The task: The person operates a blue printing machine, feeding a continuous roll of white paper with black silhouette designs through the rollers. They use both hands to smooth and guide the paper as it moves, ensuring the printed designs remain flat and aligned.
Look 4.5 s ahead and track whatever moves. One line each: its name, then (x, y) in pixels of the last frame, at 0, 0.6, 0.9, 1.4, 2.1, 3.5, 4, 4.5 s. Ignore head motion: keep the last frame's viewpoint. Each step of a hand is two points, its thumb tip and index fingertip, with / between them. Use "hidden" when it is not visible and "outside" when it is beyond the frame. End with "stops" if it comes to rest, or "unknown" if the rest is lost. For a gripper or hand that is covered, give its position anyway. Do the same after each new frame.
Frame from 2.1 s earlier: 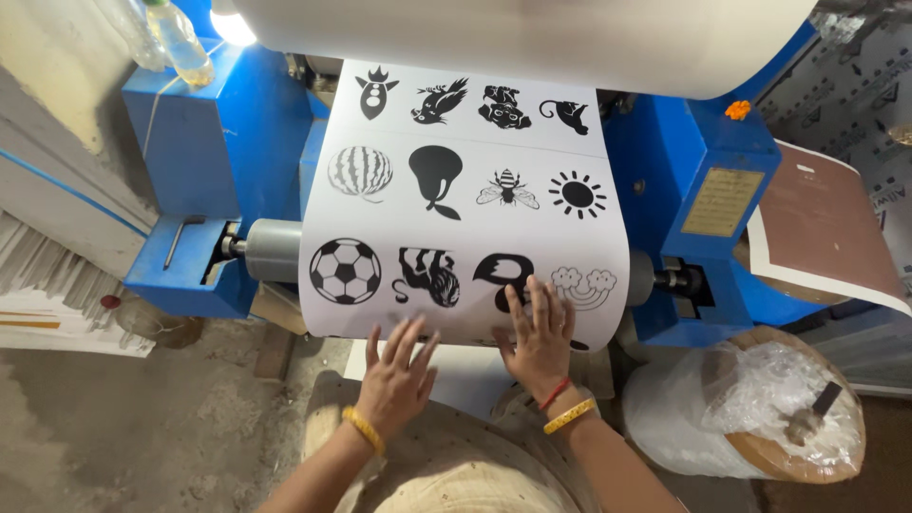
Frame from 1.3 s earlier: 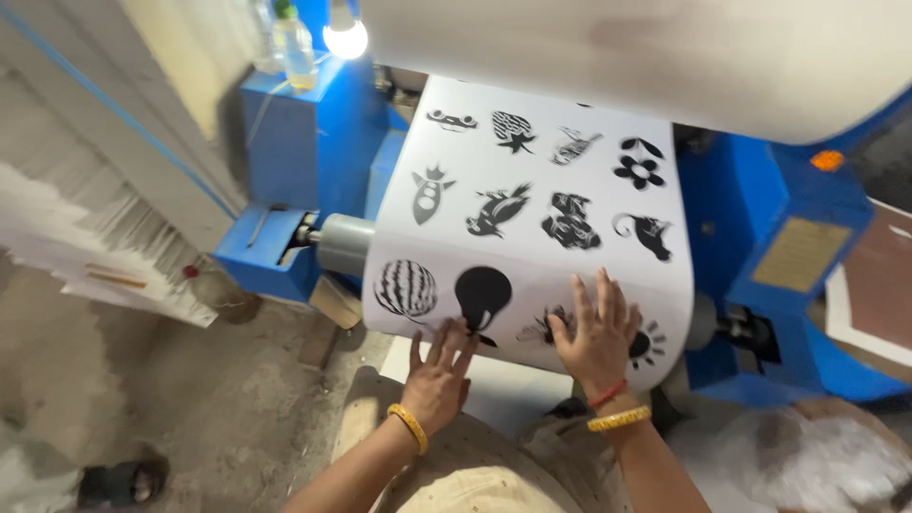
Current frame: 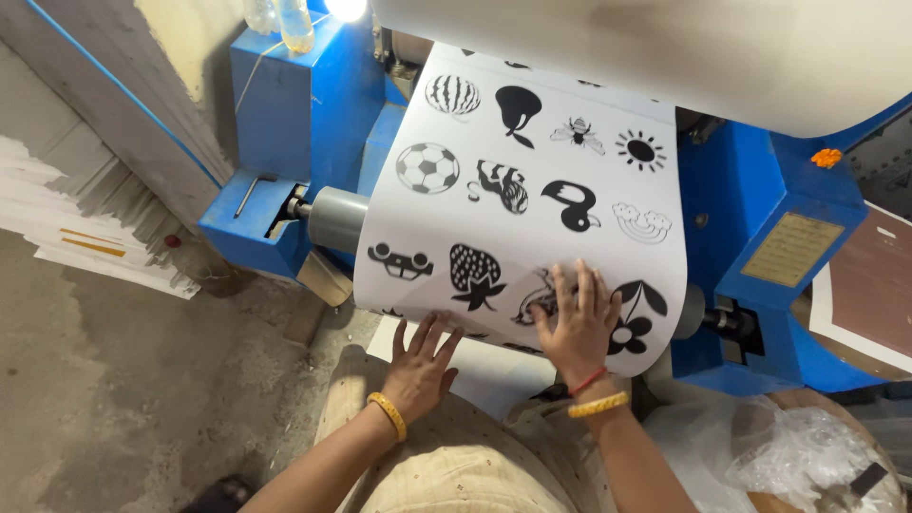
white paper roll printed with black silhouettes: (524, 217) (529, 215) (528, 217) (529, 212) (527, 212) (538, 207) (533, 199) (532, 197)
left hand: (455, 369)/(460, 324) (490, 301)/(489, 253) (465, 348)/(472, 301) (475, 332)/(471, 287) (456, 350)/(462, 307) (485, 307)/(488, 265) (485, 297)/(478, 247) (469, 323)/(467, 280)
right hand: (533, 308)/(556, 268) (547, 347)/(572, 312) (547, 296)/(576, 257) (530, 331)/(549, 295) (547, 307)/(572, 270) (543, 338)/(560, 307) (557, 312)/(577, 279) (542, 305)/(561, 265)

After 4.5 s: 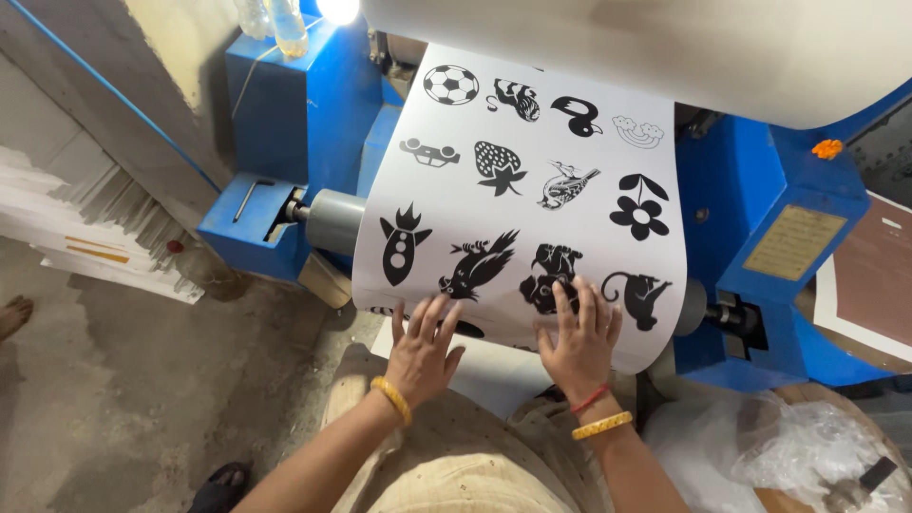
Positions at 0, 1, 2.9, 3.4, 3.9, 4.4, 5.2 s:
white paper roll printed with black silhouettes: (524, 214) (549, 219) (472, 192) (479, 188) (486, 184) (531, 217) (528, 209)
left hand: (462, 347)/(459, 303) (481, 306)/(478, 258) (496, 286)/(497, 247) unknown
right hand: (539, 326)/(556, 286) (546, 339)/(562, 306) unknown

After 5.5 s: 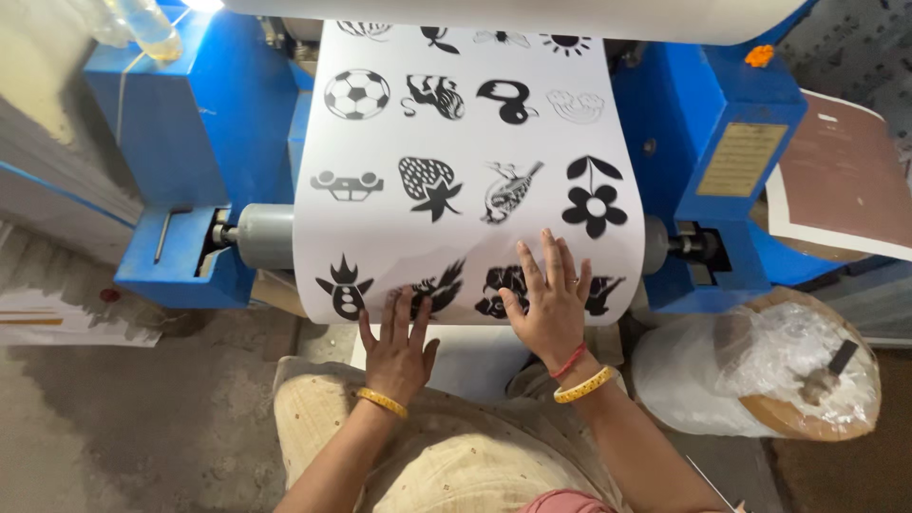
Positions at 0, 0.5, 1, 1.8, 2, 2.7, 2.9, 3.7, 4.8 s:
left hand: (433, 341)/(424, 298) (434, 285)/(413, 244) (428, 325)/(413, 277) (436, 282)/(411, 234) (433, 306)/(412, 255) (431, 320)/(413, 281) (445, 259)/(422, 217) (427, 345)/(406, 305) (437, 302)/(417, 262)
right hand: (503, 291)/(521, 245) (495, 349)/(506, 308) (514, 294)/(532, 249) (513, 344)/(528, 304) (529, 329)/(546, 289) (520, 354)/(534, 313) (524, 357)/(536, 319) (500, 335)/(514, 292) (509, 345)/(520, 304)

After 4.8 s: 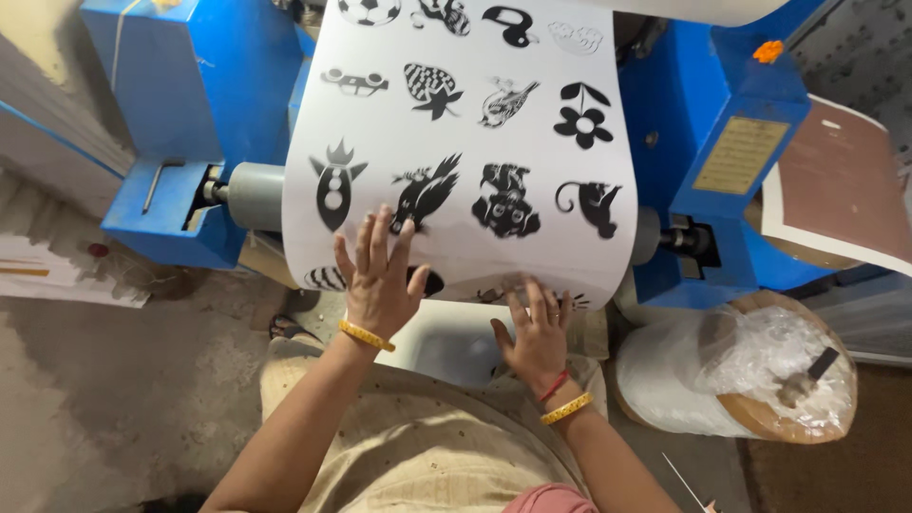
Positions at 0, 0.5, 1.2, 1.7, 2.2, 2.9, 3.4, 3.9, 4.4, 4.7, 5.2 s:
left hand: (423, 270)/(406, 226) (399, 327)/(394, 282) (419, 288)/(406, 240) (416, 294)/(397, 251) (421, 299)/(406, 253) (422, 265)/(405, 218) (408, 290)/(388, 247) (421, 299)/(399, 253) (423, 262)/(401, 216) (426, 287)/(405, 240) (422, 300)/(403, 258)
right hand: (492, 318)/(507, 277) (494, 280)/(514, 233) (504, 295)/(521, 256) (489, 299)/(505, 255) (507, 278)/(530, 236) (499, 304)/(528, 262) (482, 292)/(507, 248) (500, 290)/(525, 248) (487, 316)/(505, 278) (502, 284)/(528, 243) (485, 300)/(508, 255)

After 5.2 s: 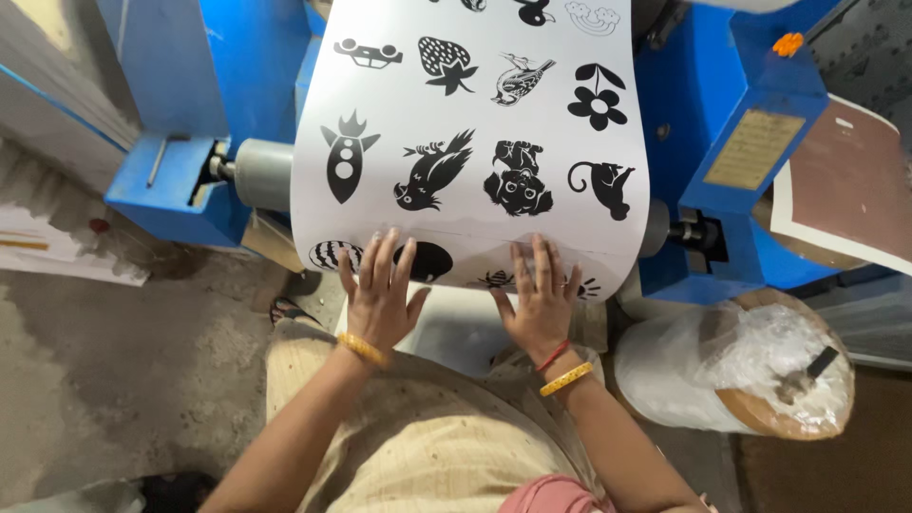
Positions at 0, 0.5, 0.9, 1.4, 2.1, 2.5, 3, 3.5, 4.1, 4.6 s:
white paper roll printed with black silhouettes: (472, 154) (473, 153) (475, 152) (474, 151) (469, 135) (473, 136) (472, 132) (474, 140) (475, 131) (476, 122)
left hand: (428, 287)/(410, 244) (427, 295)/(418, 249) (424, 277)/(415, 233) (431, 295)/(425, 248) (434, 262)/(423, 214) (420, 309)/(414, 266) (433, 265)/(423, 220) (417, 299)/(408, 258) (428, 298)/(422, 253) (439, 236)/(428, 188)
right hand: (492, 289)/(517, 244) (510, 277)/(534, 239) (495, 292)/(521, 249) (511, 267)/(536, 225) (503, 302)/(524, 264) (504, 266)/(528, 223) (513, 296)/(534, 259) (501, 277)/(523, 235) (519, 260)/(545, 221) (500, 294)/(517, 256)

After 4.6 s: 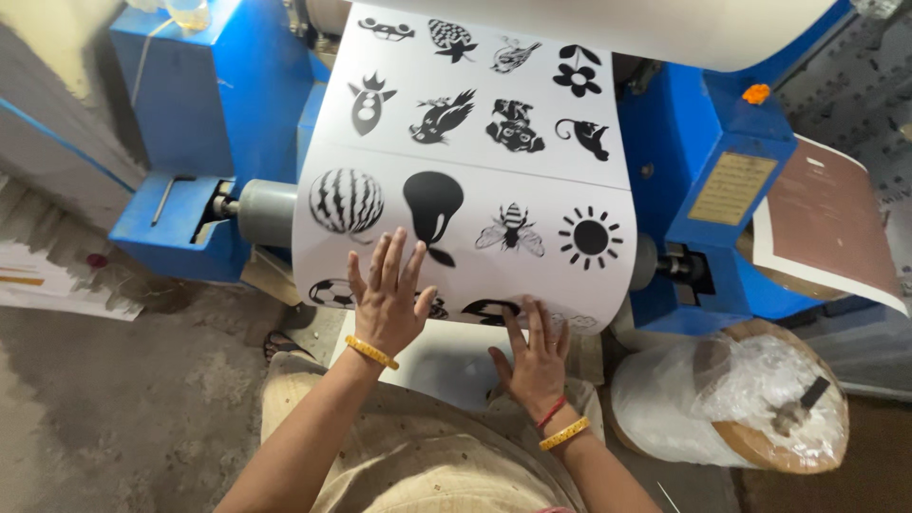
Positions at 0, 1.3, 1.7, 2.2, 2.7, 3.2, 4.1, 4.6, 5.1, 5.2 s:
white paper roll printed with black silhouettes: (467, 177) (466, 186) (467, 186) (464, 198) (463, 195) (463, 196) (468, 196) (475, 200) (474, 203) (470, 195)
left hand: (430, 290)/(418, 244) (413, 356)/(409, 313) (423, 314)/(413, 273) (410, 359)/(407, 314) (428, 311)/(421, 265) (412, 369)/(408, 325) (418, 365)/(414, 324) (430, 323)/(425, 277) (412, 367)/(411, 325) (420, 334)/(419, 297)
right hand: (491, 346)/(509, 308) (512, 320)/(539, 281) (497, 358)/(517, 319) (516, 319)/(544, 281) (510, 353)/(537, 317) (499, 331)/(523, 292) (499, 324)/(520, 287) (513, 340)/(533, 305) (497, 347)/(520, 308) (497, 361)/(518, 322)

